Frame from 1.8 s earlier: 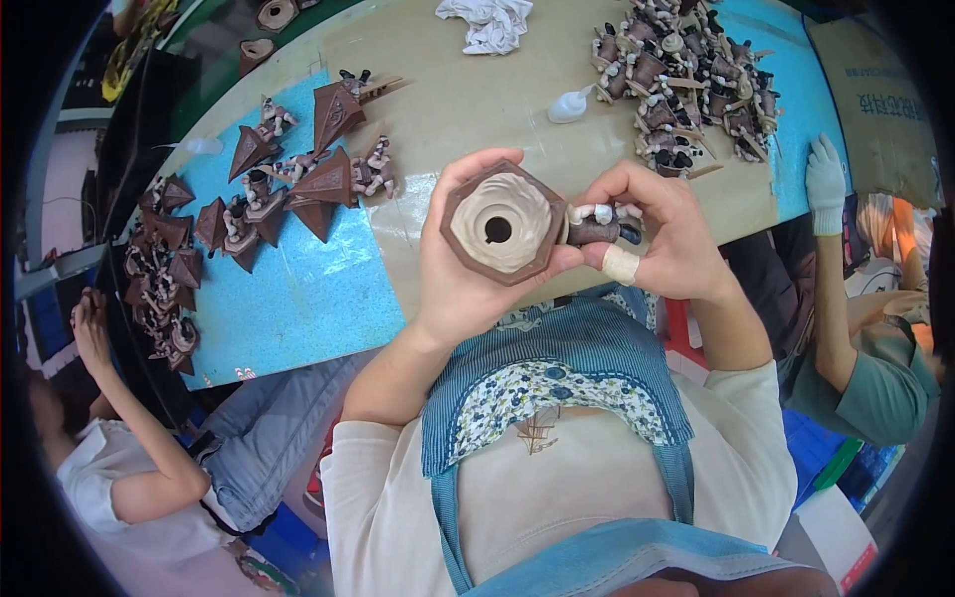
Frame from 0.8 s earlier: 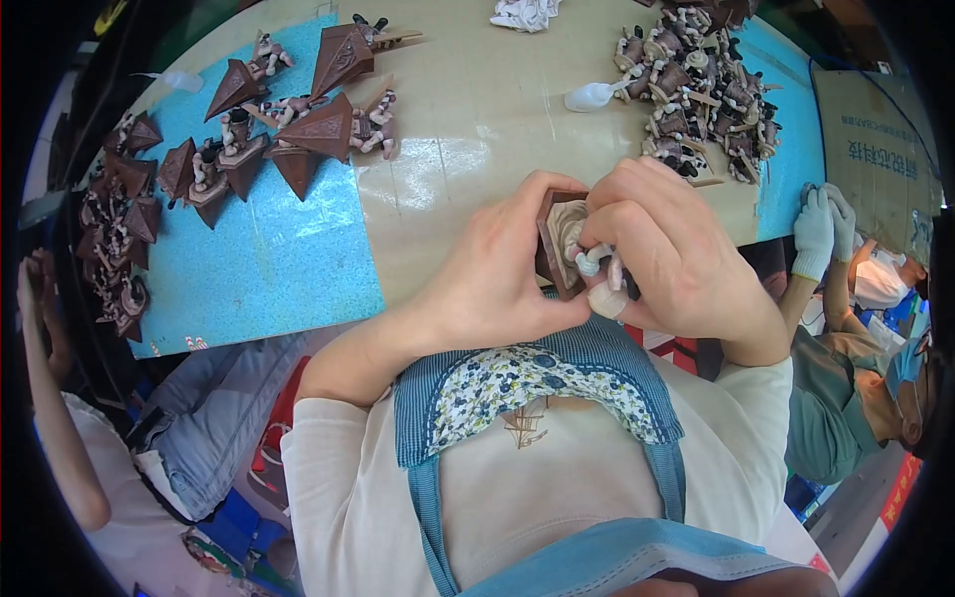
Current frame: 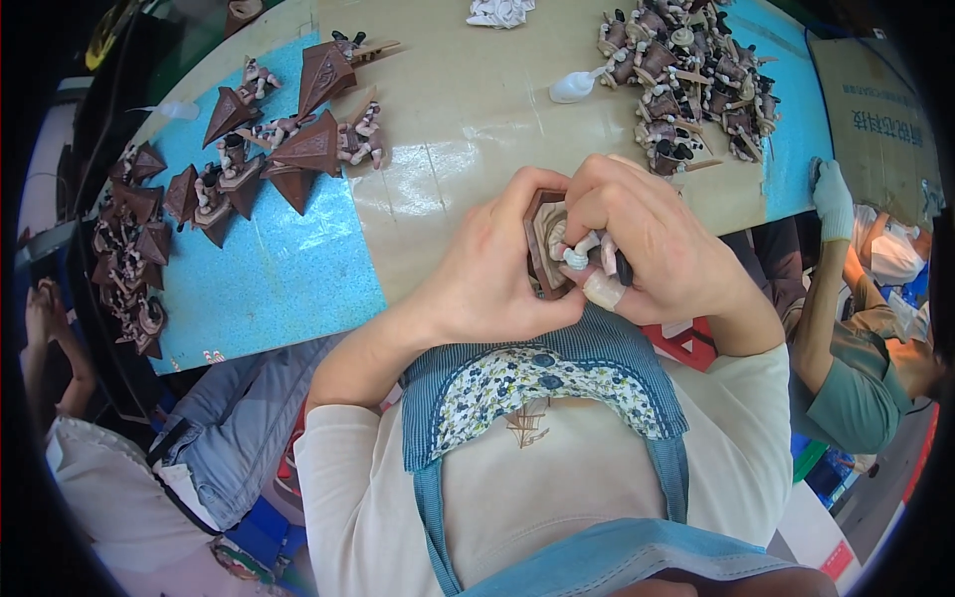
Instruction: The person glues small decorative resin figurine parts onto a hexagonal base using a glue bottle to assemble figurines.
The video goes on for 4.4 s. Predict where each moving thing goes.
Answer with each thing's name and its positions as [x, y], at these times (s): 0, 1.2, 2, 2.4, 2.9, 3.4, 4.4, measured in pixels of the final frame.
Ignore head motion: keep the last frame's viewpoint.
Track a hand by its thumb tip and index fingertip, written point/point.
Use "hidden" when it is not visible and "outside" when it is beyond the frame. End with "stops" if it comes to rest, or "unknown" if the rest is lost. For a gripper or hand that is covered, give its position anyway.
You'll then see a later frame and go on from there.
brown hexagonal base: [549, 243] [529, 240] hidden hidden [233, 147] stops
small resin figurine: [585, 252] [554, 225] hidden hidden [249, 120] stops
white glue bottle: [573, 87] [573, 87] [571, 96] [636, 91] [640, 192] [620, 225] [573, 87]
brown hexagonal base: hidden hidden hidden [399, 17] [502, 209] [507, 221] [438, 174]
left hand: [582, 286]/[570, 189] [542, 298]/[563, 198] outside outside [543, 277]/[520, 166] [547, 287]/[524, 176] [471, 231]/[433, 122]
right hand: [582, 272]/[582, 238] [611, 225]/[561, 215] [575, 118]/[573, 84] [619, 103]/[616, 56] [630, 221]/[641, 165] [617, 245]/[621, 207] [567, 111]/[560, 71]

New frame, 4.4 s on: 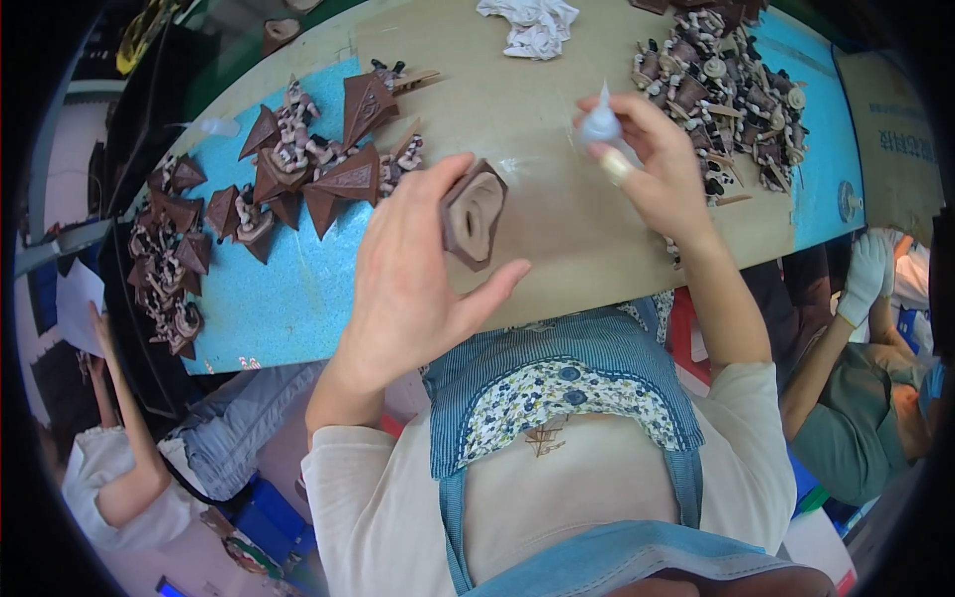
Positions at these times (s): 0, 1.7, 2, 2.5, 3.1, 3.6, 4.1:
white glue bottle: [601, 127] [553, 127] stops
brown hexagonal base: [472, 215] [525, 236] [511, 228] [573, 276] [574, 301] [566, 291] [219, 209]
small resin figurine: hidden [633, 247] [629, 234] [610, 288] [598, 314] [582, 288] [219, 167]
left hand: [502, 268]/[466, 166] [594, 282]/[532, 192] [578, 314]/[521, 188] [606, 328]/[592, 231] [603, 356]/[598, 260] [571, 368]/[603, 267] [222, 189]/[176, 164]
right hand: [597, 149]/[589, 109] [605, 269]/[625, 216] [601, 269]/[615, 222] [614, 299]/[610, 276] [600, 331]/[601, 308] [619, 278]/[571, 270] [563, 166]/[554, 90]

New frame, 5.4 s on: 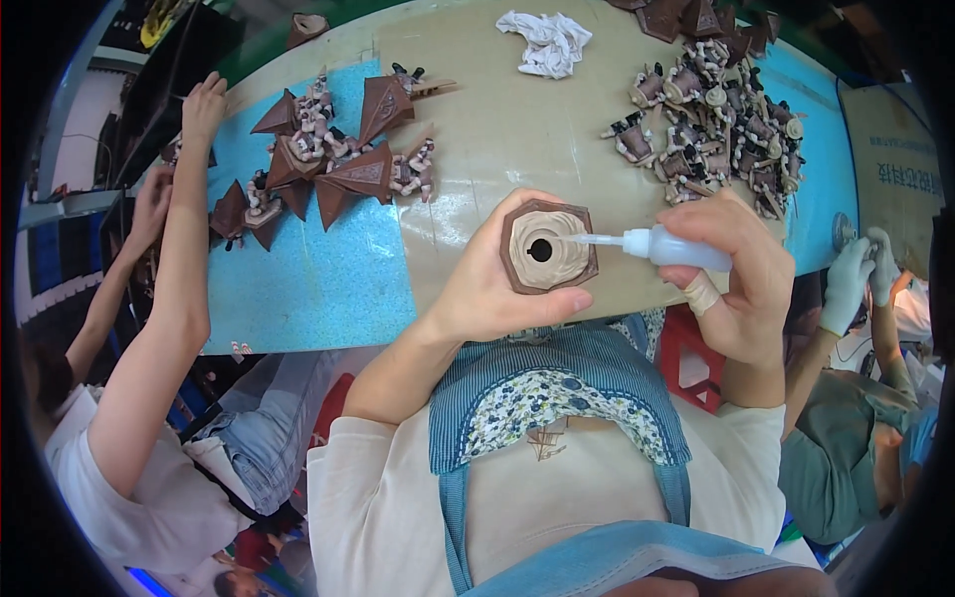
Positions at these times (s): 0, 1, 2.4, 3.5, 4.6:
white glue bottle: [675, 248] [647, 275] [542, 104] stops
brown hexagonal base: [548, 246] [554, 261] [460, 197] [584, 278] [527, 278]
small resin figurine: [633, 142] [633, 142] [637, 130] [614, 302] [553, 273]
left hand: [585, 307]/[565, 209] [592, 319]/[571, 229] [521, 202]/[404, 184] [599, 334]/[605, 238] [545, 329]/[551, 231]
right hand: [665, 271]/[678, 225] [656, 287]/[655, 261] [635, 151]/[631, 115] [614, 304]/[615, 280] [595, 272]/[555, 241]

